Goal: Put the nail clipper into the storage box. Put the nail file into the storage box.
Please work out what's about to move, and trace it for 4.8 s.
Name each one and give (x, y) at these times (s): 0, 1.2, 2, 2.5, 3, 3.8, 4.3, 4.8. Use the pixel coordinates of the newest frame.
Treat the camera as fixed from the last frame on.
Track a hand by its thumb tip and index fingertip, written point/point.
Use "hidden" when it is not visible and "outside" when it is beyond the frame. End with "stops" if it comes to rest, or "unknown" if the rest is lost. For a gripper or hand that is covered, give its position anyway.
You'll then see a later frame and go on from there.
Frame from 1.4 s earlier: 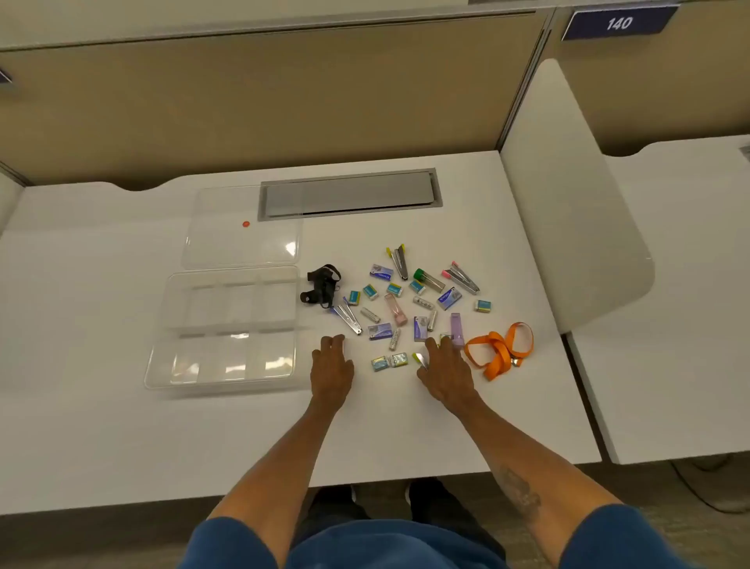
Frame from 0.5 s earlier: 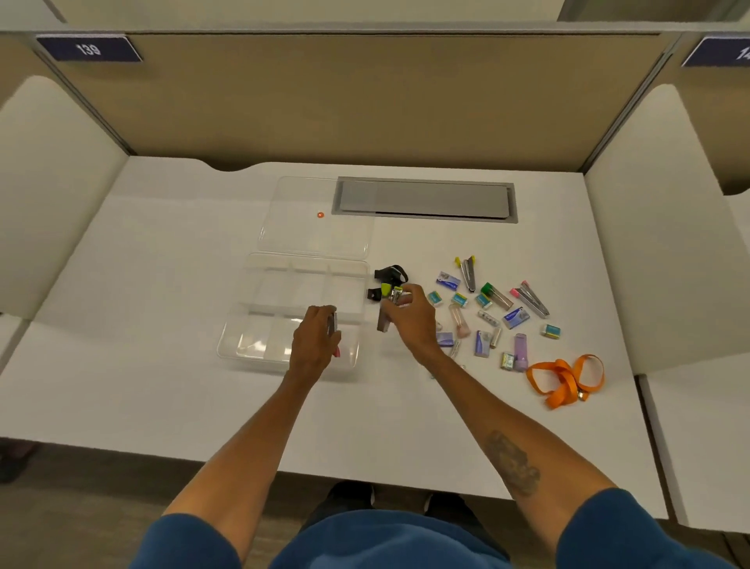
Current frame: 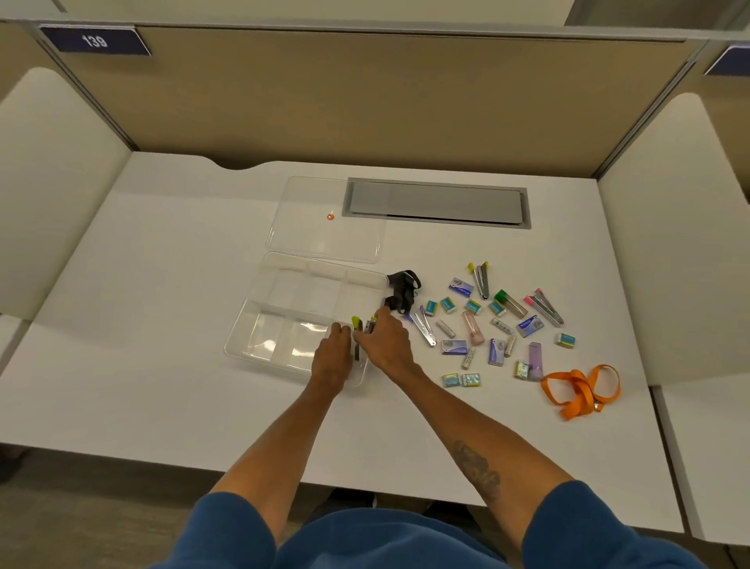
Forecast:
green-tipped nail clipper: (361, 328) (362, 347) (372, 344) (368, 343) (362, 345) stops
blue-tipped nail clipper: (422, 326) (422, 326) (422, 326) (422, 326) (422, 326) hidden hidden (409, 300)
yellow-tipped nail clipper: (480, 279) (480, 279) (480, 279) (480, 279) (480, 279) (478, 269) (480, 264) (449, 262)
left hand: (347, 346)/(345, 337) (352, 337)/(350, 332) (371, 342)/(366, 343) (361, 348)/(364, 354) (404, 307)/(406, 302) (434, 325)/(428, 307) (432, 322)/(433, 303) (414, 311)/(411, 287)
right hand: (353, 330)/(375, 322) (375, 323)/(377, 320) (429, 327)/(425, 330) (437, 327)/(434, 330) (452, 314)/(453, 309) (478, 274)/(486, 260) (479, 266)/(485, 261) (445, 262)/(450, 256)

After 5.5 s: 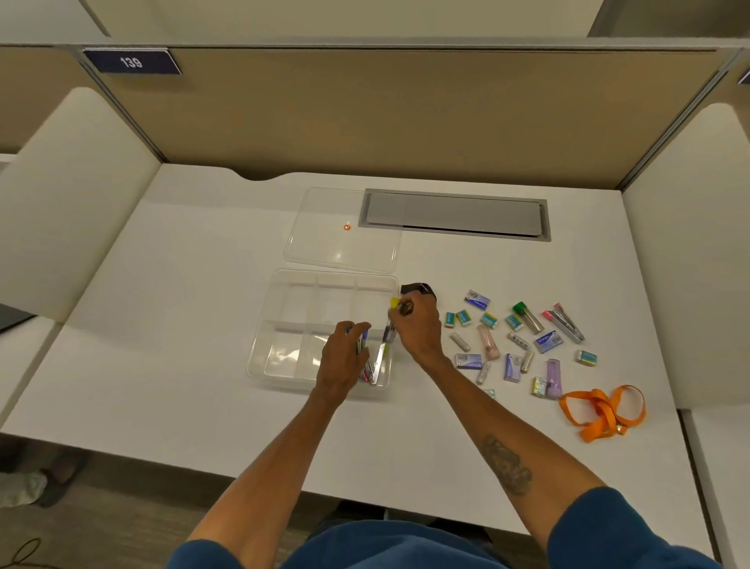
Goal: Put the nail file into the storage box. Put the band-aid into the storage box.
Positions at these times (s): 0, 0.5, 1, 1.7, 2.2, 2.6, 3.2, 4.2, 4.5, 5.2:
pink-tipped nail clipper: (565, 323) (565, 323) (565, 323) (565, 323) (565, 316) (560, 312) (489, 281) (362, 348) hidden hidden
green-capped small bottle: (527, 317) (527, 317) (527, 317) (527, 317) (541, 324) (538, 327) (462, 275) (379, 318) (376, 320) (368, 325)
left hand: (363, 352)/(366, 328) (371, 362)/(369, 345) (364, 344)/(369, 330) (488, 348)/(489, 332) (527, 324)/(540, 314) (521, 324)/(534, 318) (466, 279)/(459, 267) (368, 315)/(377, 305) (399, 297)/(404, 293) (499, 334)/(479, 321)
right hand: (391, 312)/(401, 307) (375, 350)/(375, 337) (389, 338)/(387, 326) (571, 339)/(572, 321) (568, 334)/(573, 309) (565, 323)/(567, 301) (483, 282)/(497, 270) (357, 362)/(374, 354) (420, 324)/(425, 322) (558, 364)/(571, 369)

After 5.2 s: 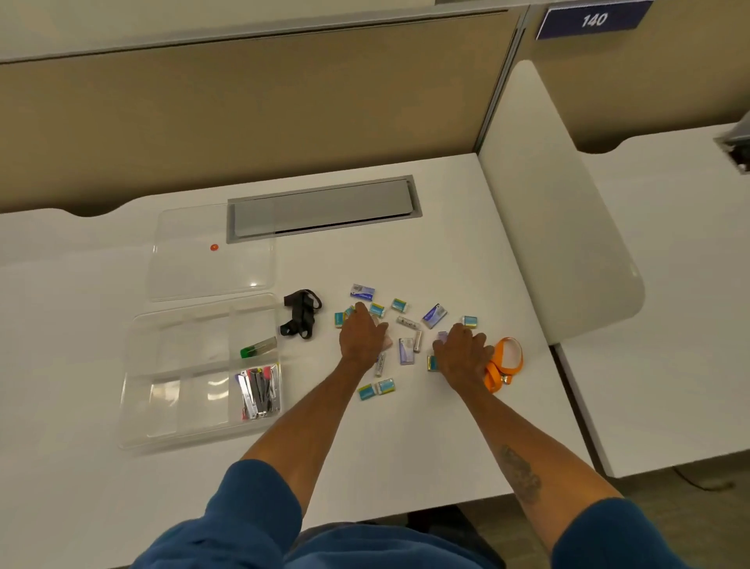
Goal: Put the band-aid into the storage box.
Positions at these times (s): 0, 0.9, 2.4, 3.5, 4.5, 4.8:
pink small bottle: (386, 340) (285, 293) (259, 341) stops
purple small bottle: (444, 339) (339, 295) (256, 329) stops
small teal and yellow pack: (339, 319) (339, 319) (339, 319) (338, 304) (206, 347) (206, 350)
small teal and yellow pack: (349, 312) (349, 312) (349, 312) (349, 304) (221, 342) (222, 346)
left hand: (385, 323)/(365, 315) (289, 295)/(280, 283) (304, 313)/(308, 304) (332, 311)/(334, 301) (200, 353)/(196, 328) (208, 335)/(213, 317)
right hand: (442, 337)/(456, 337) (334, 296)/(334, 289) (361, 313)/(358, 298) (341, 308)/(346, 295) (210, 352)/(208, 329) (242, 329)/(239, 312)

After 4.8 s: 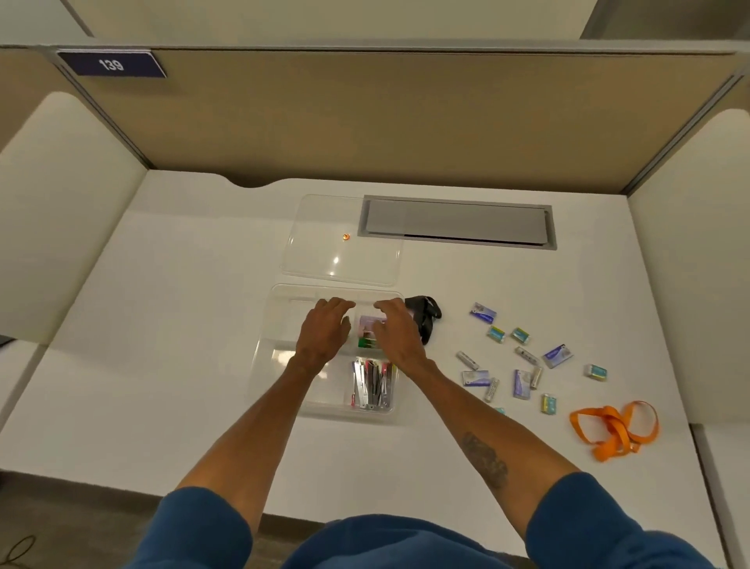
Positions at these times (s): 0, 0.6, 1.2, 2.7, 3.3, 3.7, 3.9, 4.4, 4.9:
small teal and yellow pack: (496, 333) (496, 333) (502, 337) (330, 307) stops
small teal and yellow pack: (520, 336) (520, 336) (519, 336) (365, 312) (340, 327) (340, 327) (340, 327) hidden hidden
small teal and yellow pack: (476, 415) (476, 415) (476, 415) (476, 415) (476, 415) (478, 414) (473, 406) (368, 332) (329, 327)
small teal and yellow pack: (499, 411) (499, 411) (499, 411) (499, 411) (499, 411) (497, 418) (493, 410) (394, 330) (349, 313)
left hand: (344, 319)/(350, 304) (479, 343)/(487, 327) (492, 339)/(504, 328) (328, 323)/(333, 308) (475, 387)/(475, 378) (477, 423)/(482, 409) (473, 414)/(477, 399) (371, 340)/(368, 324) (333, 336)/(330, 315)
right hand: (376, 321)/(375, 305) (524, 342)/(523, 332) (523, 339)/(525, 330) (366, 321)/(364, 310) (492, 380)/(489, 374) (498, 433)/(495, 410) (494, 425)/(496, 405) (389, 341)/(392, 329) (360, 325)/(356, 310)

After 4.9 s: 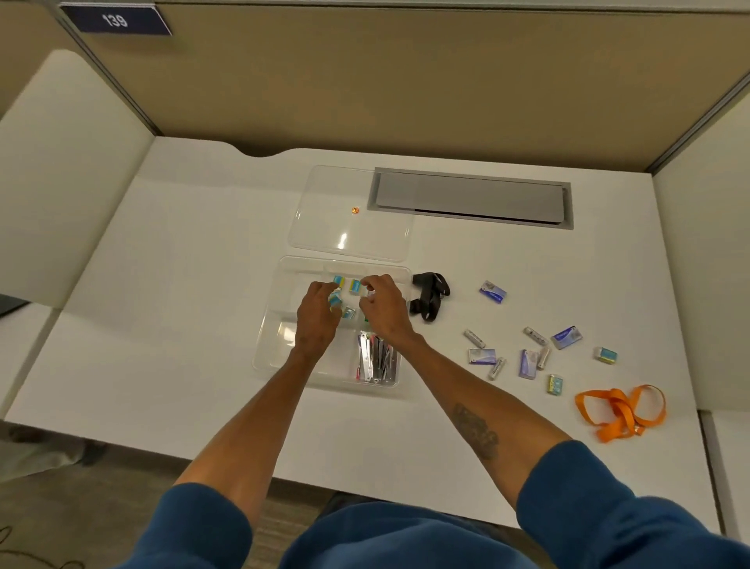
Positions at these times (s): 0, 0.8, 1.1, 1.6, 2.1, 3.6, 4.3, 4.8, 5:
small teal and yellow pack: (554, 385) (554, 385) (554, 385) (560, 378) (441, 302) hidden hidden hidden hidden
small teal and yellow pack: (606, 355) (606, 355) (602, 355) (596, 355) (473, 296) hidden hidden hidden hidden
small blue and white box: (482, 357) (482, 357) (482, 357) (482, 357) (482, 357) (482, 357) (490, 359) (429, 325) (375, 330)
small blue and white box: (529, 364) (529, 364) hidden hidden hidden hidden (527, 365) (463, 321) (413, 314)
left hand: (339, 309)/(337, 288) (516, 359)/(520, 341) (559, 395)/(565, 368) (565, 388)/(566, 364) (443, 313)/(444, 294) (475, 360)/(481, 348) (486, 361)/(492, 350) (428, 338)/(429, 314) (380, 342)/(376, 319)
right hand: (366, 298)/(363, 283) (576, 344)/(576, 333) (605, 368)/(606, 345) (600, 360)/(603, 346) (473, 301)/(477, 288) (506, 356)/(511, 337) (525, 375)/(530, 350) (453, 331)/(464, 307) (403, 326)/(411, 301)

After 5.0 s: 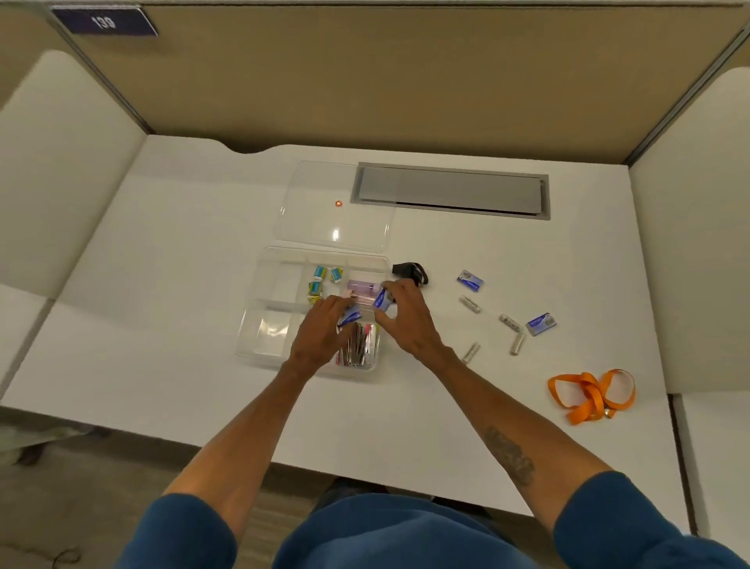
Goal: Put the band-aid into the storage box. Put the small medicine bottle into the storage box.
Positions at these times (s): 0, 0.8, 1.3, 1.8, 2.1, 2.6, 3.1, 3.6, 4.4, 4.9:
small blue and white box: (349, 316) (304, 352) stops
small blue and white box: (384, 299) (322, 341) hidden hidden hidden hidden hidden (321, 350) stops
small blue and white box: (470, 280) (470, 280) (470, 280) (473, 283) (473, 287) (467, 274) (375, 282) (302, 326) (308, 333) (308, 333)
small blue and white box: (540, 324) (540, 324) (540, 324) (535, 326) (534, 325) (530, 308) (411, 289) (322, 323) stops
left hand: (354, 327)/(351, 305) (295, 331)/(307, 320) (403, 301)/(416, 283) (451, 286)/(481, 278) (460, 283)/(482, 279) (456, 273)/(474, 262) (372, 290)/(380, 269) (301, 340)/(303, 316) (423, 325)/(426, 316) (464, 359)/(468, 344)
right hand: (374, 311)/(384, 287) (313, 345)/(314, 321) (455, 299)/(456, 284) (532, 337)/(539, 321) (533, 334)/(538, 318) (525, 313)/(538, 298) (408, 301)/(416, 278) (320, 337)/(320, 306) (486, 323)/(490, 318) (509, 349)/(521, 347)

